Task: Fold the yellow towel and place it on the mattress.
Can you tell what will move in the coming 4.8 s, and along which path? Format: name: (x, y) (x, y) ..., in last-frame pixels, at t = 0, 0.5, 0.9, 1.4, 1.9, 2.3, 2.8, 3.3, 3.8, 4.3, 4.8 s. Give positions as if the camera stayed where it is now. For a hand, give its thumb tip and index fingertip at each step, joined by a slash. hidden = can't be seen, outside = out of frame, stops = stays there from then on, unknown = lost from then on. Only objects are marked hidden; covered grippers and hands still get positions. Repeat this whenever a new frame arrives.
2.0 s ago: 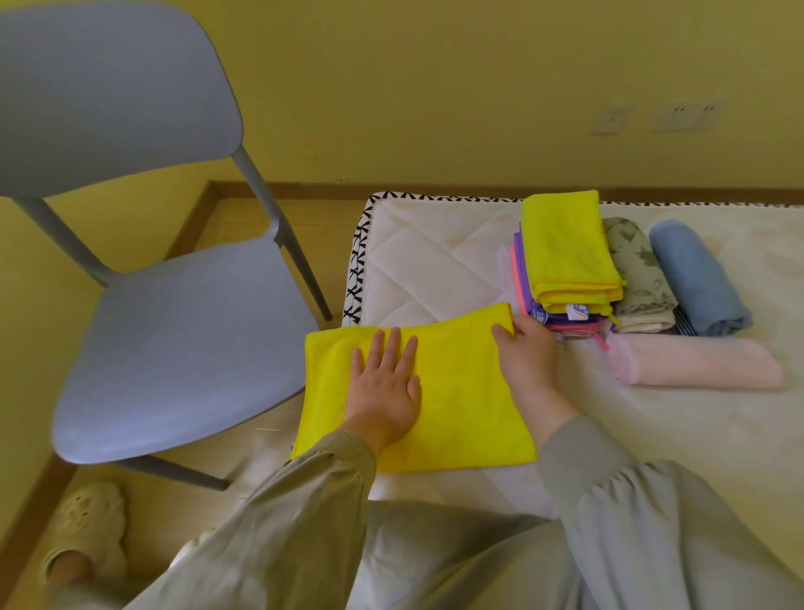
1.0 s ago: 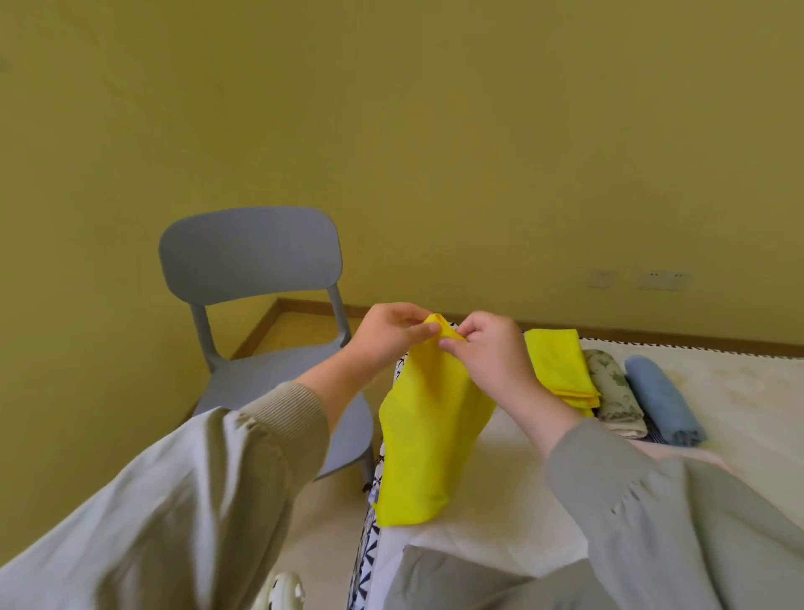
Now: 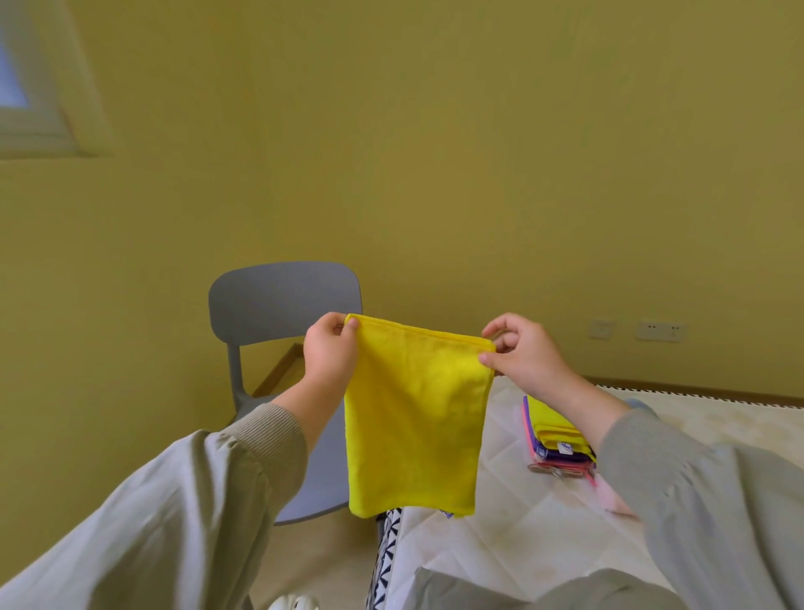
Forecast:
yellow towel: (415, 421) (435, 437) (432, 441) (430, 450) (432, 442) (396, 448) (412, 450) (409, 421) (394, 401) (405, 435) (406, 429)
left hand: (349, 314)/(354, 322) (355, 345)/(369, 343) (364, 356)/(381, 355) (363, 367)/(378, 368) (372, 372)/(375, 370) (388, 346)/(399, 350) (395, 340)/(411, 349) (347, 322)/(373, 330) (377, 315)/(406, 326) (355, 330)/(379, 337) (362, 342)/(377, 347)
right hand: (480, 359)/(484, 340) (487, 356)/(480, 351) (495, 375)/(489, 370) (497, 384)/(493, 383) (499, 372)/(507, 378) (483, 419)/(484, 411) (409, 408)/(406, 393) (472, 384)/(456, 368) (430, 411)/(427, 375) (442, 413)/(462, 407) (464, 397)/(471, 395)

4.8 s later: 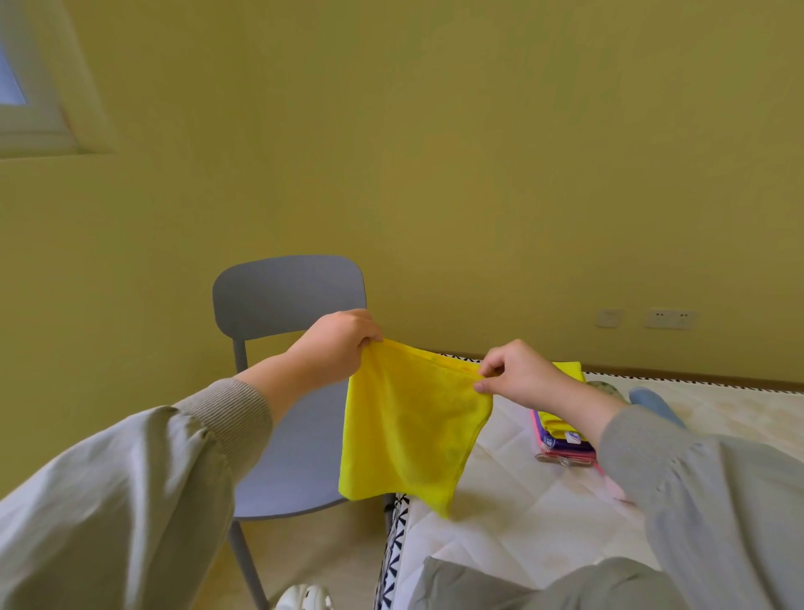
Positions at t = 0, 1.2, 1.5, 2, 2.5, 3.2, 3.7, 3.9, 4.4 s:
yellow towel: (412, 421) (435, 439) (439, 440) (461, 411) (466, 470) (467, 451) (467, 468) stops
left hand: (366, 335)/(381, 339) (368, 359)/(369, 358) (372, 349)/(374, 349) (388, 342)/(390, 349) (409, 379)/(414, 383) (418, 408)/(426, 407) (421, 492)/(425, 485) (416, 494)/(425, 486) (425, 482)/(412, 477)
right hand: (470, 389)/(477, 387) (497, 369)/(501, 371) (505, 353)/(492, 344) (518, 345)/(519, 352) (514, 384)/(517, 385) (513, 419)/(511, 422) (517, 494)/(522, 494) (519, 502)/(521, 506) (501, 490)/(507, 495)

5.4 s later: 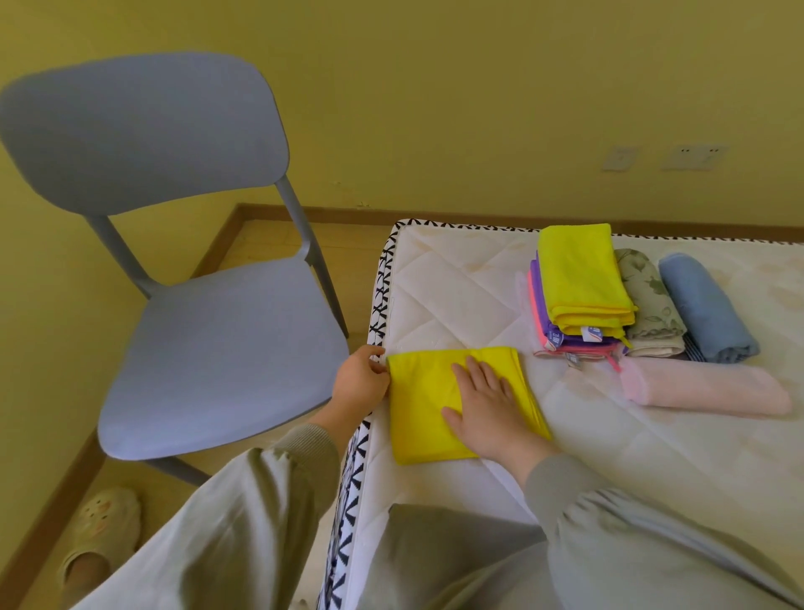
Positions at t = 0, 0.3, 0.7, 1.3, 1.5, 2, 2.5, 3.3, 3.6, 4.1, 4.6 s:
yellow towel: (446, 402) (449, 403) (448, 400) (451, 403) (457, 403) (465, 404) (465, 389) (463, 371) (463, 395) (463, 403) (463, 382)
left hand: (381, 370)/(384, 353) (383, 366)/(408, 342) (372, 351)/(383, 356) (408, 371)/(401, 328) (441, 379)/(439, 341) (444, 404)/(439, 364) (454, 384)/(457, 344) (443, 348)/(444, 330) (422, 378)/(421, 361) (426, 380)/(420, 380) (416, 369)/(424, 359)
right hand: (442, 403)/(455, 358) (440, 403)/(454, 357) (443, 401)/(455, 357) (470, 391)/(491, 359) (473, 381)/(482, 348) (497, 384)/(513, 388) (481, 359)/(478, 347) (522, 333)/(487, 340) (500, 386)/(492, 383) (501, 388)/(500, 387) (498, 379)/(492, 363)

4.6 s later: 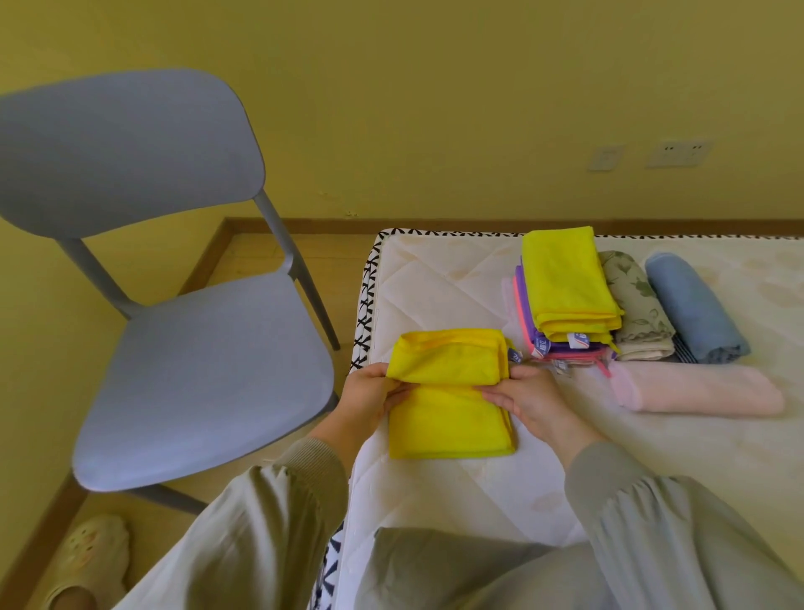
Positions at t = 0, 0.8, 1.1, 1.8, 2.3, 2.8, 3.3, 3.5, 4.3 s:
yellow towel: (450, 395) (450, 419) (451, 424) (448, 424) (451, 427) (457, 428) (454, 426) (452, 425) (454, 398)
left hand: (402, 383)/(409, 373) (407, 408)/(382, 373) (397, 438)/(384, 374) (444, 422)/(435, 376) (425, 430)/(418, 384) (426, 430)/(419, 386) (430, 430)/(419, 386) (436, 435)/(421, 387) (412, 390)/(414, 383)
right hand: (485, 390)/(479, 374) (489, 405)/(488, 405) (496, 429)/(497, 416) (457, 401)/(461, 365) (497, 375)/(491, 375) (511, 430)/(505, 442) (483, 425)/(488, 433) (471, 433)/(482, 427) (474, 394)/(458, 372)

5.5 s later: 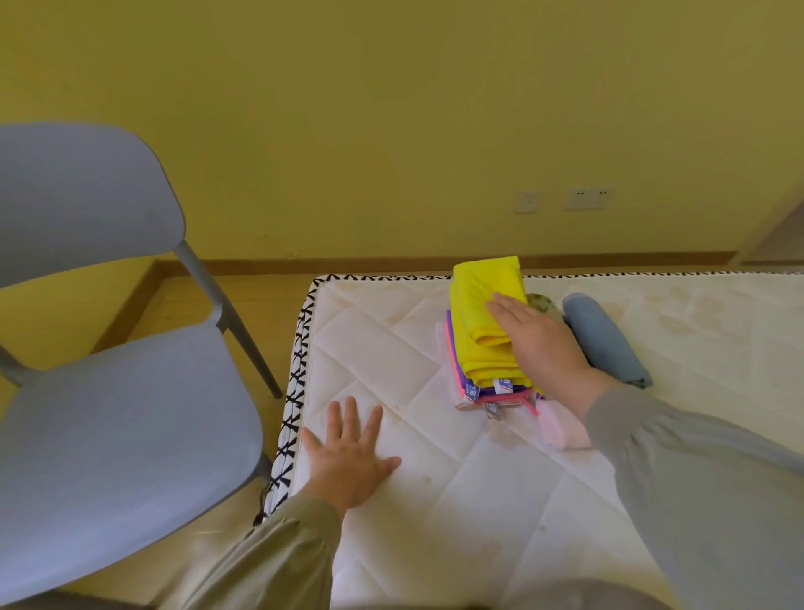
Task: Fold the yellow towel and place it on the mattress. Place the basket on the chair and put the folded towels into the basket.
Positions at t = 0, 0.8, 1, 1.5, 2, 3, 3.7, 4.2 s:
yellow towel: (486, 298) (460, 316) stops
left hand: (397, 451)/(373, 402) (396, 440)/(378, 394) (393, 439)/(378, 395) (390, 399)/(372, 359) (315, 322)/(282, 227) outside unknown
right hand: (522, 328)/(487, 292) (455, 325)/(467, 288) (454, 330)/(464, 294) (459, 313)/(476, 271) (386, 281)/(417, 198) outside unknown

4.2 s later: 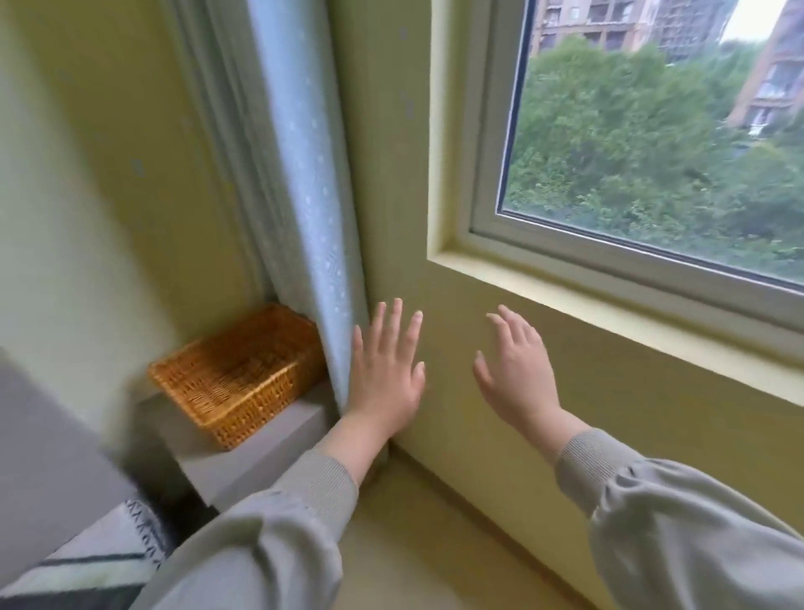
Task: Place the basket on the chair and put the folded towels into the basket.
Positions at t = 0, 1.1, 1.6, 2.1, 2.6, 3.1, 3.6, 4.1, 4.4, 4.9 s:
wicker basket: (245, 374) (229, 358) (236, 370) (276, 401) (482, 510) outside hidden hidden hidden hidden
left hand: (421, 365)/(414, 312) (206, 397)/(217, 396) (199, 376)/(211, 356) (223, 441)/(229, 440) (407, 522)/(410, 519) outside outside unknown
right hand: (479, 354)/(492, 319) (248, 393)/(252, 405) (278, 394)/(277, 397) (335, 392)/(330, 395) (578, 539)/(572, 541) outside unknown

